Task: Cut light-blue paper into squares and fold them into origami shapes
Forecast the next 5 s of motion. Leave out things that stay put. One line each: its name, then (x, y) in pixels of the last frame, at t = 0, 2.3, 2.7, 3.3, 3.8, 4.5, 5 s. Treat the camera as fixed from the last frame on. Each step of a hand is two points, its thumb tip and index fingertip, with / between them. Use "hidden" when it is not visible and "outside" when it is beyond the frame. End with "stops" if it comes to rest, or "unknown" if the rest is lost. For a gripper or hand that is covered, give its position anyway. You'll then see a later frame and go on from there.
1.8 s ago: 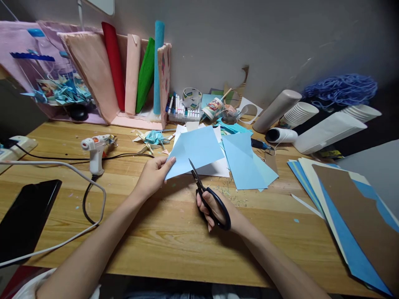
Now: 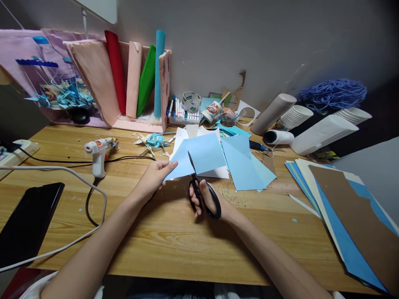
black scissors: (199, 187) (202, 184) (205, 176) (209, 178) (219, 172) (208, 179) (205, 182)
folded light-blue paper: (192, 158) (188, 171) (187, 169) (186, 185) (199, 181) (189, 188) (186, 179)
light-blue rectangular paper offcut: hidden (211, 161) (210, 175) stops
left hand: (179, 163)/(177, 174) (186, 172)/(183, 184) (185, 168)/(181, 178) (188, 168)/(187, 166) (181, 163)/(180, 171) (187, 168)/(181, 171) (188, 170)/(184, 179)
right hand: (200, 180)/(190, 195) (201, 178)/(192, 195) (201, 170)/(197, 185) (196, 185)/(200, 184) (208, 173)/(211, 174) (197, 182)/(202, 186) (192, 185)/(197, 187)

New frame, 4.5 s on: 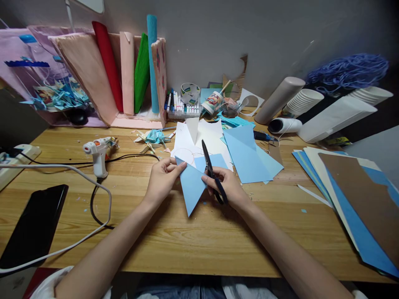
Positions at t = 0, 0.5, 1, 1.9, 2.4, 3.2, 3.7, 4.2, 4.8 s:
black scissors: (211, 174) (208, 177) (201, 185) (197, 194) (199, 191) (200, 189) (201, 187) (202, 187) (230, 161)
folded light-blue paper: (191, 184) (188, 175) (182, 172) (177, 170) (180, 173) (184, 177) (186, 179) (187, 180) (184, 174)
left hand: (188, 163)/(183, 167) (190, 165)/(186, 175) (177, 159)/(173, 173) (175, 156)/(169, 172) (180, 159)/(174, 173) (186, 162)/(181, 175) (189, 164)/(186, 178) (190, 164)/(186, 178) (181, 160)/(173, 175)
right hand: (200, 177)/(205, 181) (194, 181)/(200, 183) (212, 181)/(189, 197) (201, 194)/(191, 204) (203, 192)/(188, 202) (199, 189)/(190, 203) (201, 188)/(190, 198) (198, 187)/(192, 200) (226, 154)/(220, 166)

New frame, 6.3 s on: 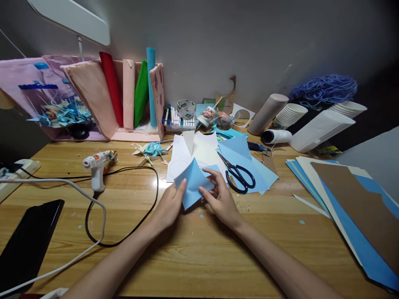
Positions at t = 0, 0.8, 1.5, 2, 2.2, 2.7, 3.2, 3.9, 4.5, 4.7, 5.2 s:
folded light-blue paper: (193, 183) (190, 197) (195, 190) (196, 191) (195, 194) (195, 196) (195, 197) (195, 198) (195, 199) (195, 196) (198, 187)
left hand: (188, 180)/(194, 181) (189, 187)/(191, 185) (200, 197)/(202, 186) (192, 183)/(197, 191) (202, 192)/(199, 191) (195, 186)/(196, 196) (195, 185)/(198, 196) (195, 185)/(192, 202) (197, 187)/(199, 201) (195, 185)/(197, 198) (192, 184)/(201, 185)
right hand: (201, 188)/(203, 171) (216, 201)/(197, 196) (201, 188)/(205, 194) (203, 185)/(209, 193) (201, 187)/(207, 195) (200, 189)/(205, 195) (199, 189)/(205, 196) (198, 188)/(206, 196) (198, 189)/(204, 196) (199, 189)/(203, 193) (204, 183)/(206, 183)

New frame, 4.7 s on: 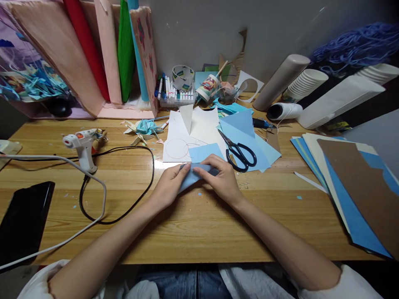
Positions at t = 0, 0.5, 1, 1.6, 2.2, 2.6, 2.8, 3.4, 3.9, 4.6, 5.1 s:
folded light-blue paper: (191, 176) (195, 167) (192, 171) (195, 172) (199, 175) (194, 169) (195, 168) (185, 175) (180, 168) (192, 174) (191, 166)
left hand: (192, 164)/(194, 178) (189, 163)/(198, 165) (190, 165)/(190, 168) (188, 162)/(188, 175) (199, 176)/(195, 184) (194, 168)/(192, 175) (193, 166)/(190, 175) (193, 167)/(188, 172) (180, 156)/(177, 160) (194, 169)/(193, 168) (180, 158)/(178, 157)
right hand: (196, 169)/(200, 172) (201, 162)/(204, 163) (213, 153)/(208, 163) (211, 153)/(212, 165) (201, 164)/(212, 174) (197, 166)/(204, 174) (197, 165)/(204, 173) (190, 176)/(195, 182) (202, 165)/(203, 168) (202, 168)/(197, 170) (219, 152)/(218, 156)

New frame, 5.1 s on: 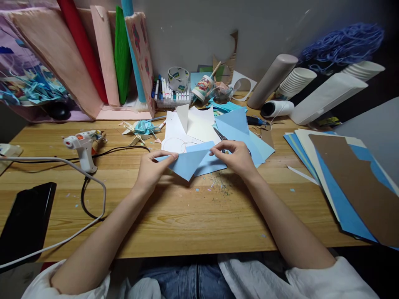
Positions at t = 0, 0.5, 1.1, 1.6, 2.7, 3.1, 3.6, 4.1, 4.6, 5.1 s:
folded light-blue paper: (188, 163) (193, 170) (194, 178) (213, 140) (192, 167) (193, 167) (193, 167) (192, 178) (190, 185) (189, 184)
left hand: (176, 155)/(175, 155) (185, 162)/(183, 162) (189, 167)/(186, 170) (173, 151)/(177, 157) (189, 163)/(188, 167) (189, 164)/(189, 166) (189, 162)/(192, 164) (192, 166)/(196, 171) (192, 167)/(191, 178) (191, 168)/(194, 176)
right hand: (214, 149)/(213, 152) (200, 157)/(201, 159) (201, 160)/(202, 162) (231, 134)/(231, 135) (201, 158)/(206, 151) (201, 159)/(205, 153) (204, 156)/(206, 156) (197, 166)/(196, 167) (193, 169)/(191, 169) (193, 167)/(192, 168)

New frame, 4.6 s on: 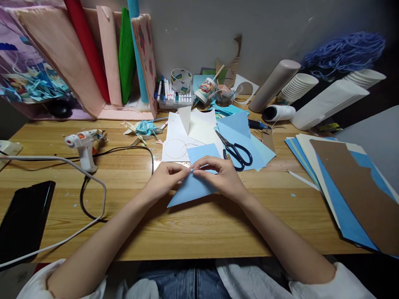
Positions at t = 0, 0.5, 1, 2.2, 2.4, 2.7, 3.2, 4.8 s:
folded light-blue paper: (192, 188) (190, 187) (192, 188) (193, 183) (193, 184) (193, 184) (193, 182) (195, 175)
left hand: (194, 169)/(193, 180) (193, 170)/(195, 178) (195, 172)/(198, 173) (195, 171)/(197, 173) (196, 171)/(196, 172) (197, 171)/(195, 174) (194, 168)/(194, 172) (192, 168)/(194, 168)
right hand: (195, 171)/(193, 172) (195, 169)/(194, 170) (196, 167)/(194, 168) (196, 167)/(196, 166) (196, 167)/(196, 166) (197, 167)/(197, 167) (199, 165)/(200, 164) (197, 164)/(193, 164)

